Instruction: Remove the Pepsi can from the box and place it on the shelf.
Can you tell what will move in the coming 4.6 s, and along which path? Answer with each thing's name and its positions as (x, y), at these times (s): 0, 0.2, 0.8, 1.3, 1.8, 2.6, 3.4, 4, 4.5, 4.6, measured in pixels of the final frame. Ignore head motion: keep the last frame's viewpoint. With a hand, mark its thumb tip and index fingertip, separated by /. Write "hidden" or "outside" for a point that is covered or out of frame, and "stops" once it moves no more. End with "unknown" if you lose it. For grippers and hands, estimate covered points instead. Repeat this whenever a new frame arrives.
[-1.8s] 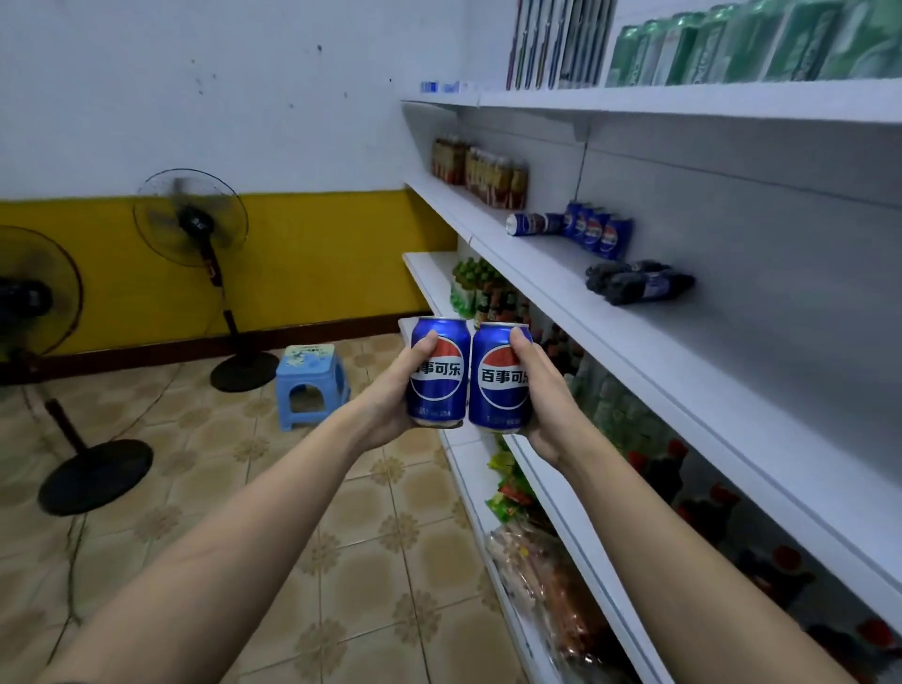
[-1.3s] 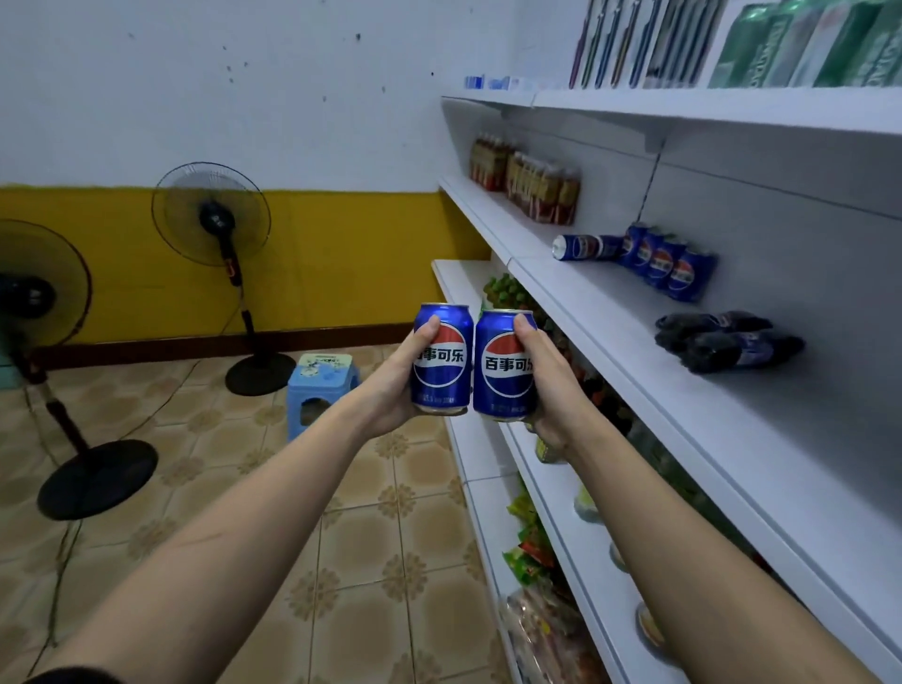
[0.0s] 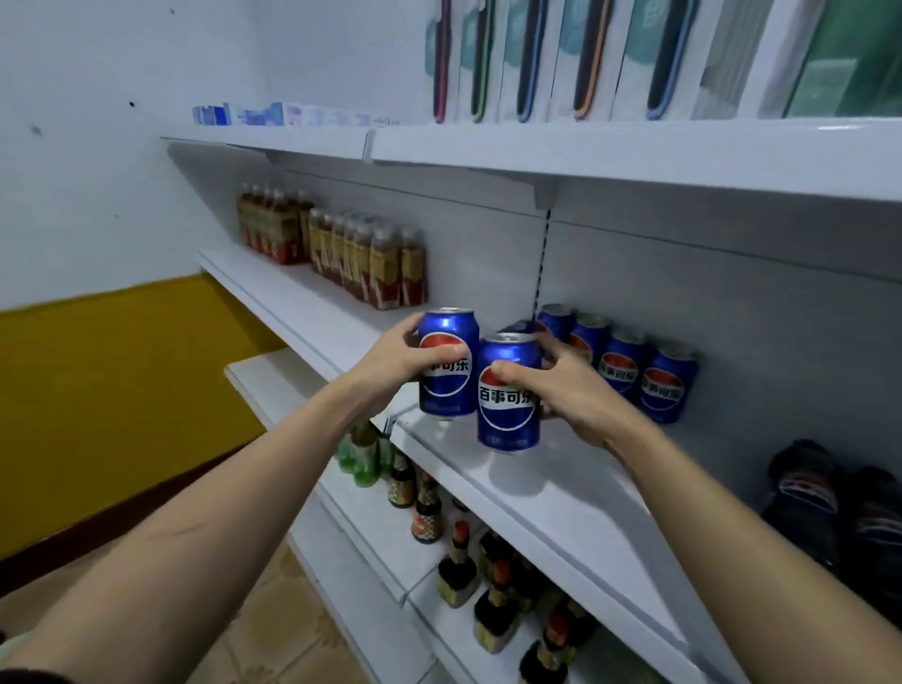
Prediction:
blue Pepsi can: (448, 362) (483, 339) (514, 340) (517, 334) (497, 327) (470, 357) hidden hidden hidden hidden
blue Pepsi can: (509, 392) (535, 363) (545, 347) (539, 339) (517, 332) (509, 374) hidden hidden hidden hidden
left hand: (465, 356)/(455, 328) (496, 337)/(483, 299) (529, 352)/(533, 321) (534, 352)/(541, 315) (548, 342)/(549, 295) outside unknown
right hand: (489, 366)/(500, 343) (516, 349)/(521, 330) (548, 354)/(582, 329) (556, 350)/(594, 326) (551, 344)/(591, 317) unknown

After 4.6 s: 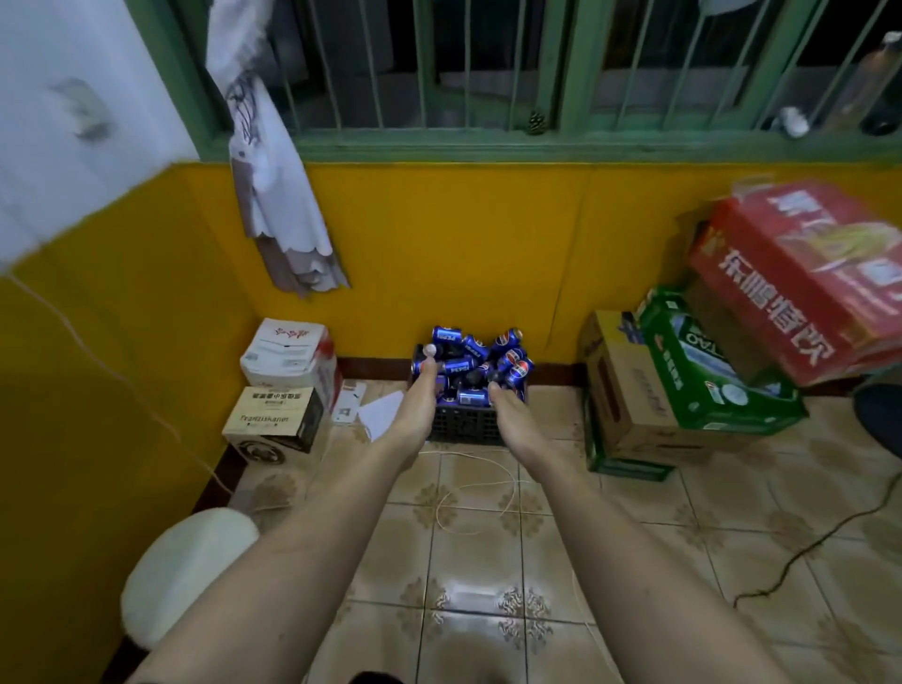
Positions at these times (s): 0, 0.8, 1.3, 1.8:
left hand: (433, 354)/(446, 363) (433, 321)/(440, 331) (468, 380)/(465, 382) (475, 391)/(460, 395)
right hand: (495, 381)/(489, 386) (450, 345)/(462, 347) (504, 381)/(507, 386) (518, 405)/(504, 389)

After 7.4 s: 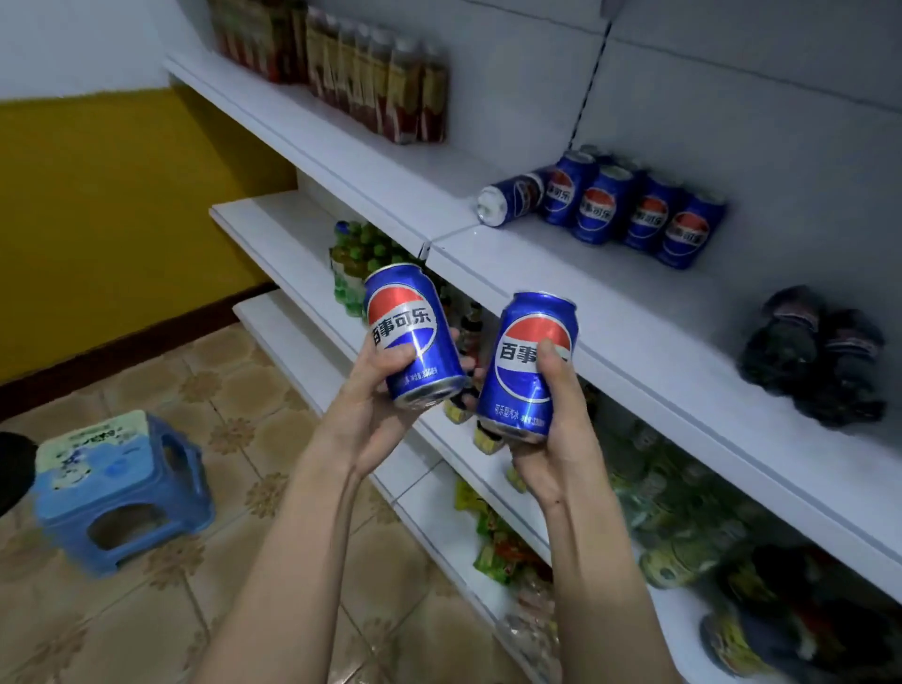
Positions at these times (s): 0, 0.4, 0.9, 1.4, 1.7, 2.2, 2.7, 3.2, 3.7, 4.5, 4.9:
blue Pepsi can: (414, 336) (537, 272) (636, 217) (642, 221) (643, 221) (635, 220) (635, 220) hidden hidden hidden hidden
blue Pepsi can: (527, 367) (632, 300) (690, 237) (684, 240) (685, 239) (676, 239) (676, 239) (676, 239) hidden hidden hidden
left hand: (432, 357)/(432, 323) (570, 251)/(546, 238) (651, 230)/(643, 178) (664, 223)/(643, 186) (663, 222)/(638, 179) (645, 203)/(630, 179) (661, 303)/(685, 327) outside unknown
right hand: (525, 335)/(510, 338) (613, 284)/(665, 261) (669, 232)/(711, 209) (662, 237)/(698, 216) (662, 235)/(698, 212) (688, 218)/(708, 222) (775, 424)/(756, 411) unknown

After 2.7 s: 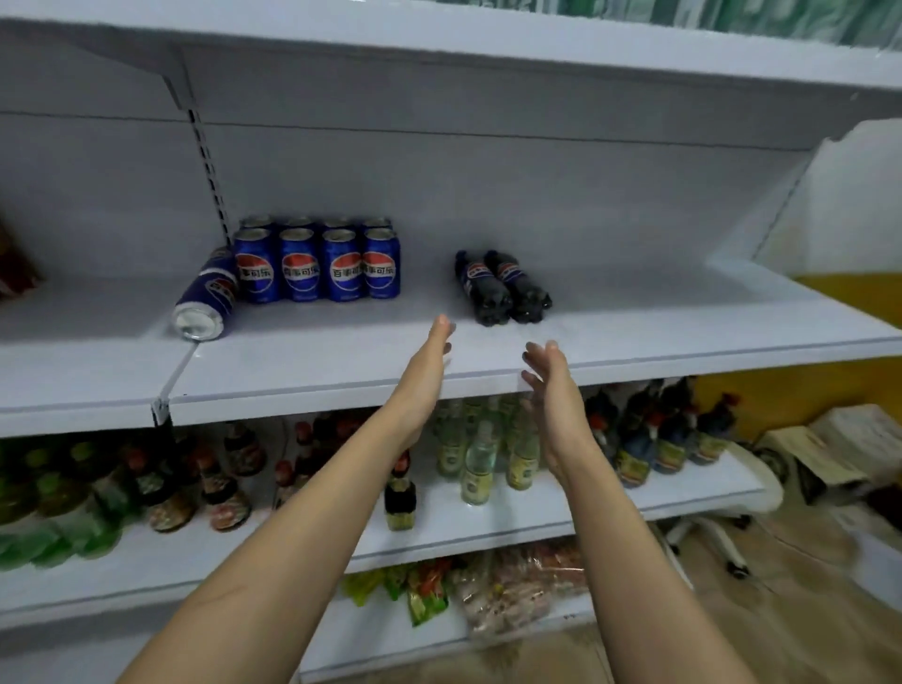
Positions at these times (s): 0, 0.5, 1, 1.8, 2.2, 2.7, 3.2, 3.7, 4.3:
left hand: (444, 318)/(457, 322) (833, 410)/(817, 415) outside outside outside outside outside outside outside
right hand: (548, 345)/(526, 344) outside outside outside outside outside outside outside outside

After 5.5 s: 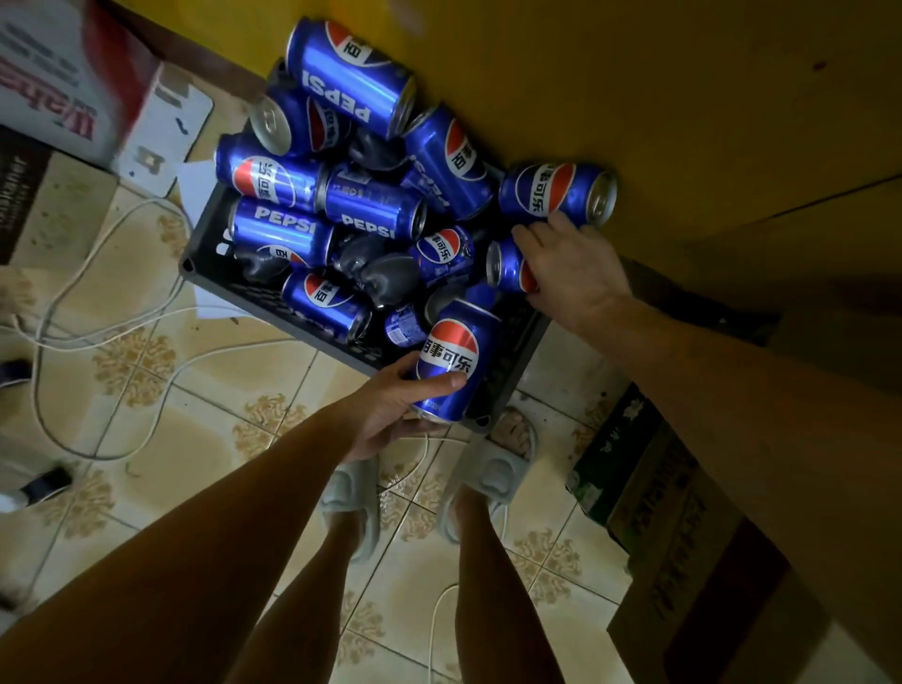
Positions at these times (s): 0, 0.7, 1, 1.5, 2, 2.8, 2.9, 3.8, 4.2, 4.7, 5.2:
blue Pepsi can: (454, 360) (254, 342) hidden hidden hidden hidden hidden hidden hidden hidden hidden
blue Pepsi can: (524, 265) (437, 334) hidden hidden hidden hidden hidden hidden hidden hidden hidden
left hand: (457, 388)/(455, 361) (285, 413)/(309, 326) unknown
right hand: (536, 290)/(524, 225) (340, 289)/(475, 246) unknown

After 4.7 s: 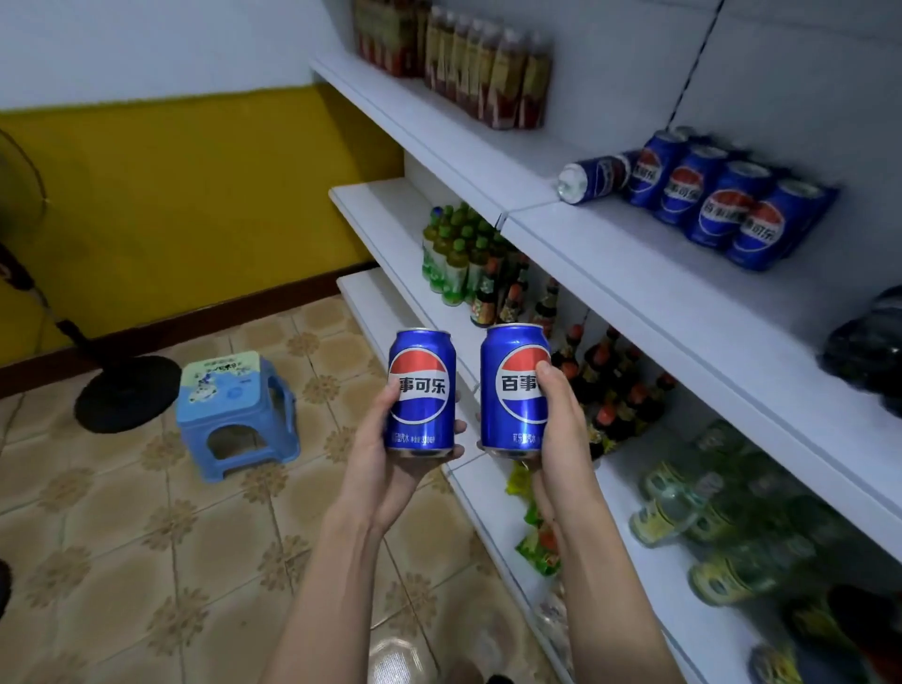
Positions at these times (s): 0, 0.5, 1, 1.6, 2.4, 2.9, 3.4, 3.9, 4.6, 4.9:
blue Pepsi can: (420, 392) (555, 190) (630, 137) (624, 149) (606, 133) hidden hidden hidden hidden hidden
blue Pepsi can: (514, 389) (616, 198) (685, 159) (658, 172) (639, 146) hidden hidden hidden hidden hidden
left hand: (411, 378)/(448, 385) (578, 174)/(561, 179) (632, 162)/(652, 119) (628, 180)/(659, 131) (736, 145)/(779, 144) outside unknown
right hand: (527, 365)/(517, 365) (605, 179)/(609, 182) (667, 168)/(704, 143) (645, 178)/(700, 165) (758, 165)/(805, 168) unknown

